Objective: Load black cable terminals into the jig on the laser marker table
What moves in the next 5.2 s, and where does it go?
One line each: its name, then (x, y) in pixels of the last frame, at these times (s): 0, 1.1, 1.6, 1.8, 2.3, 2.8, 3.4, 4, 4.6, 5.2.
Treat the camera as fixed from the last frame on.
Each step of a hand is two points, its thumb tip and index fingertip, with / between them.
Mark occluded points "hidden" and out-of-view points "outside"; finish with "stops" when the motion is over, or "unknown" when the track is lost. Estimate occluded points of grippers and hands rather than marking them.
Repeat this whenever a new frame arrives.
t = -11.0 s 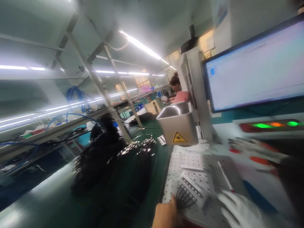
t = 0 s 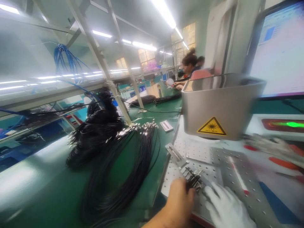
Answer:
small bunch of black cables with metal terminals: (191, 183) (193, 184) (191, 182) (187, 177) (189, 181) stops
left hand: (191, 190)/(191, 187) (194, 194)/(190, 195) (193, 191)/(188, 193) (192, 183)/(185, 186) (189, 182)/(183, 186) (186, 186)/(185, 191) (188, 190)/(184, 192) (190, 192)/(183, 192) (187, 187)/(188, 193) (187, 185)/(188, 190)
right hand: (213, 198)/(208, 191) (218, 200)/(204, 190) (218, 199)/(203, 188) (219, 199)/(201, 187) (218, 196)/(202, 186) (221, 195)/(203, 186) (215, 195)/(198, 183) (218, 195)/(198, 184) (215, 196)/(198, 183) (202, 183)/(199, 179)

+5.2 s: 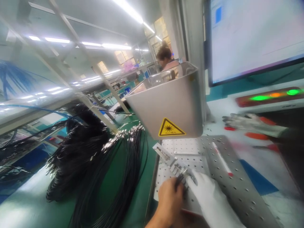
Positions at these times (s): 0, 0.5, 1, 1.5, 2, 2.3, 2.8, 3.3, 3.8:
left hand: (179, 185)/(181, 190) (180, 185)/(183, 192) (181, 187)/(184, 193) (183, 197)/(181, 189) (181, 187)/(180, 188) (177, 178)/(175, 184) (176, 180)/(175, 187) (178, 182)/(176, 186) (177, 185)/(175, 188)
right hand: (194, 177)/(191, 173) (193, 176)/(191, 173) (201, 183)/(192, 177) (200, 185)/(188, 177) (194, 175)/(191, 171) (191, 174)/(189, 171) (191, 175)/(190, 171) (197, 182)/(186, 175) (196, 181)/(184, 177)

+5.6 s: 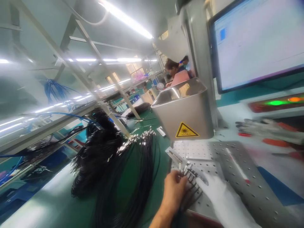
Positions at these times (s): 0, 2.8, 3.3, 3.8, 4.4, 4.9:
left hand: (186, 180)/(185, 182) (186, 182)/(185, 183) (186, 183)/(185, 186) (185, 188)/(184, 186) (182, 179)/(187, 182) (183, 183)/(189, 185)
right hand: (202, 177)/(202, 174) (206, 186)/(192, 180) unknown

